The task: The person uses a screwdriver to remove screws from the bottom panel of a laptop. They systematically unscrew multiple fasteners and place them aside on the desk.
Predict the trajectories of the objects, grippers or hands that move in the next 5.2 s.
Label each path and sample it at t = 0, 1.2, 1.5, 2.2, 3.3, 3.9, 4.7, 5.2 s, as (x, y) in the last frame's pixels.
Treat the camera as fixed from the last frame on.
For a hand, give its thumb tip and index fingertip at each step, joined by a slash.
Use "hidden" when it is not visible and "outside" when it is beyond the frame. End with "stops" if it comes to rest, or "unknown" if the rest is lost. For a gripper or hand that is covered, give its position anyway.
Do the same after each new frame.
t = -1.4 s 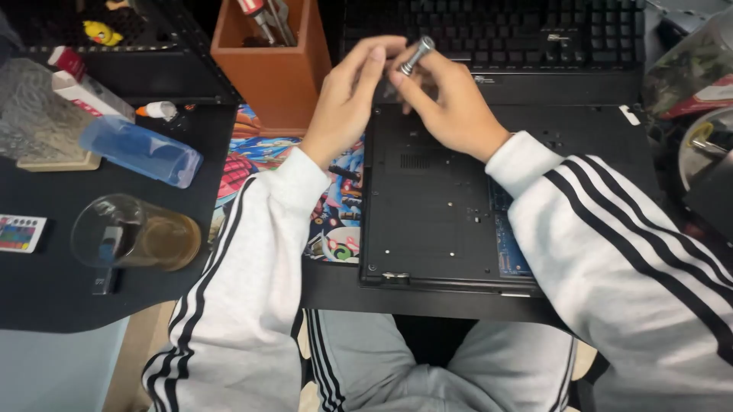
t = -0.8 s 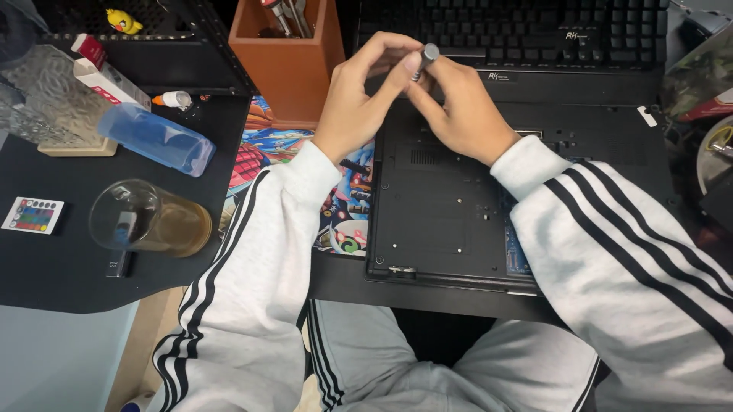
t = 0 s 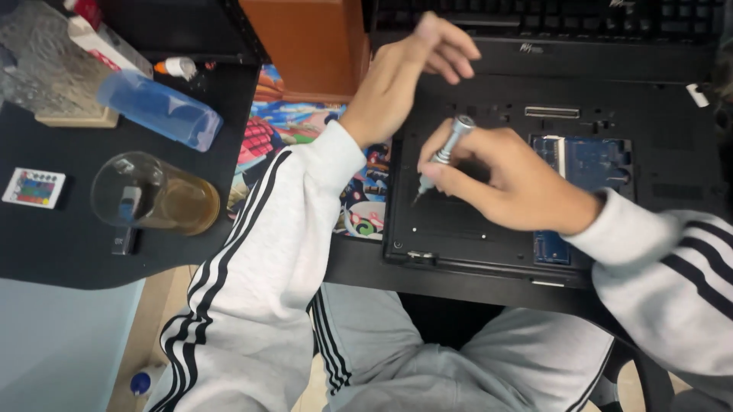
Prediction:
silver precision screwdriver: (442, 157) (418, 224) (417, 225) (421, 220) (430, 227) (427, 228) (427, 239) (426, 245)
left hand: (425, 27)/(473, 59) (406, 153)/(422, 159) (379, 165)/(395, 155) (357, 191)/(377, 182) (374, 196)/(388, 187) (377, 200)/(387, 188) stops
right hand: (426, 174)/(424, 170) (411, 246)/(405, 233) (409, 247)/(399, 235) (411, 245)/(400, 235) (419, 249)/(439, 249) (417, 249)/(418, 246) (417, 258)/(428, 256) (416, 264)/(439, 261)

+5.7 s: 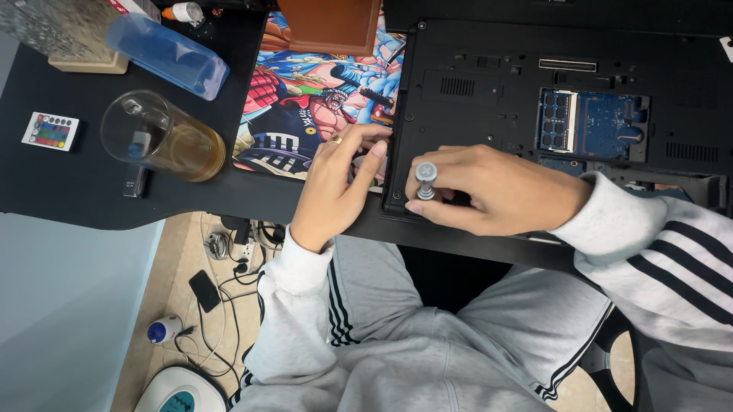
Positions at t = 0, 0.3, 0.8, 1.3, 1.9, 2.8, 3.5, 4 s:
silver precision screwdriver: (425, 191) (422, 196) (425, 191) (422, 193) (421, 194) (399, 210) (386, 198) (389, 193)
left hand: (380, 149)/(389, 138) (380, 148)/(389, 138) (380, 148)/(389, 138) (380, 148)/(389, 138) (380, 148)/(389, 138) (373, 143)/(390, 137) (340, 146)/(374, 130) (339, 147)/(386, 135)
right hand: (412, 210)/(423, 207) (409, 216)/(415, 213) (410, 212)/(413, 210) (411, 215)/(403, 205) (411, 216)/(407, 207) (387, 228)/(386, 211) (376, 221)/(386, 205) (378, 215)/(387, 197)

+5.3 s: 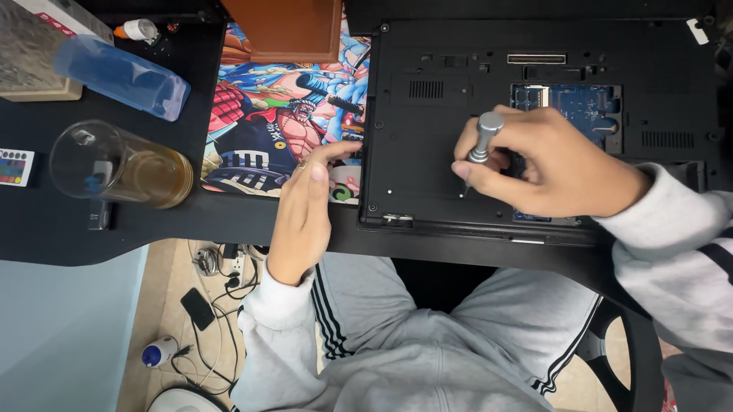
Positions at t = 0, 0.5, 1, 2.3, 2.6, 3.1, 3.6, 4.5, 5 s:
silver precision screwdriver: (479, 152) (481, 156) (478, 158) (504, 173) (503, 180) (504, 173) (517, 108) (512, 121) (510, 117)
left hand: (316, 165)/(358, 149) (478, 164)/(459, 116) (363, 136)/(376, 122) (520, 183)/(487, 136) (390, 130)/(389, 117) (347, 138)/(357, 122) (348, 141)/(361, 124) (519, 151)/(503, 110) (399, 56)/(403, 49)
right hand: (460, 168)/(496, 183) (467, 175)/(474, 182) (458, 177)/(470, 182) (493, 193)/(507, 202) (481, 196)/(499, 204) (479, 189)/(493, 198) (491, 114)/(495, 120) (484, 140)/(491, 119) (484, 134)/(484, 129)

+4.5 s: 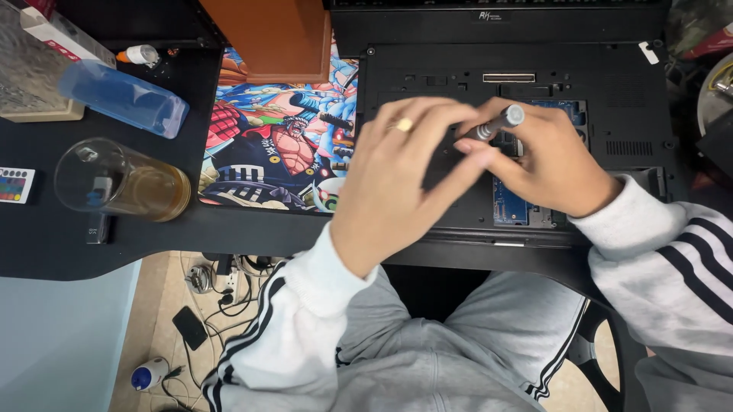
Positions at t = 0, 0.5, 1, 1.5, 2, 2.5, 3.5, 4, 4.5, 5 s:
silver precision screwdriver: (486, 132) (483, 129) (483, 131) (476, 126) (407, 106) (406, 119) (445, 88) (508, 114) (494, 124) (502, 119)
left hand: (488, 156)/(473, 121) (380, 76)/(384, 70) (400, 12)/(399, 31) (412, 39)/(400, 53) (384, 55)/(375, 81) (399, 81)/(386, 89) (388, 34)/(385, 85) (378, 32)/(383, 88) stops
right hand: (461, 149)/(467, 131) (462, 144)/(462, 140) (461, 143)/(463, 145) (453, 140)/(459, 142) (388, 121)/(388, 123) (390, 137)/(404, 136) (423, 98)/(416, 105) (485, 117)/(494, 135) (473, 134)/(485, 144) (478, 126)/(488, 138)

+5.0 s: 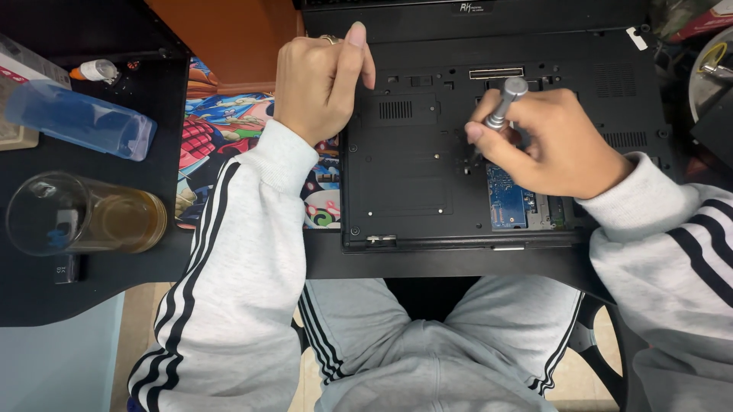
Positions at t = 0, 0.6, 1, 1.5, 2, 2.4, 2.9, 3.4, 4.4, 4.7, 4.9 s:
silver precision screwdriver: (495, 120) (487, 127) (491, 127) (485, 132) (486, 130) (487, 130) (489, 126) (490, 82) (476, 93) stops
right hand: (470, 130)/(481, 140) (468, 138)/(500, 153) (468, 136)/(480, 151) (465, 142)/(471, 150) (465, 139)/(476, 150) (465, 140)/(472, 149) (465, 137)/(480, 152) (466, 92)/(472, 105) (455, 104)/(470, 115) (453, 108)/(485, 121) (454, 101)/(473, 112)

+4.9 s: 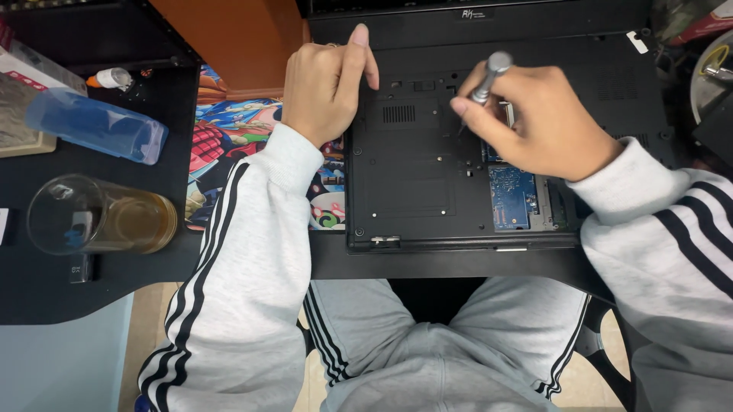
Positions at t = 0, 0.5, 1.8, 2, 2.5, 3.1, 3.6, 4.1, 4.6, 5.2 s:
silver precision screwdriver: (479, 95) (476, 98) (474, 101) (473, 102) (479, 96) (461, 38) (452, 63) stops
right hand: (456, 105)/(475, 116) (454, 110)/(462, 117) (453, 117)/(470, 127) (454, 116)/(464, 121) (455, 109)/(476, 123) (435, 47)/(449, 64) (427, 73)/(440, 83) (429, 69)/(444, 81) (432, 67)/(447, 79) (430, 72)/(443, 83)

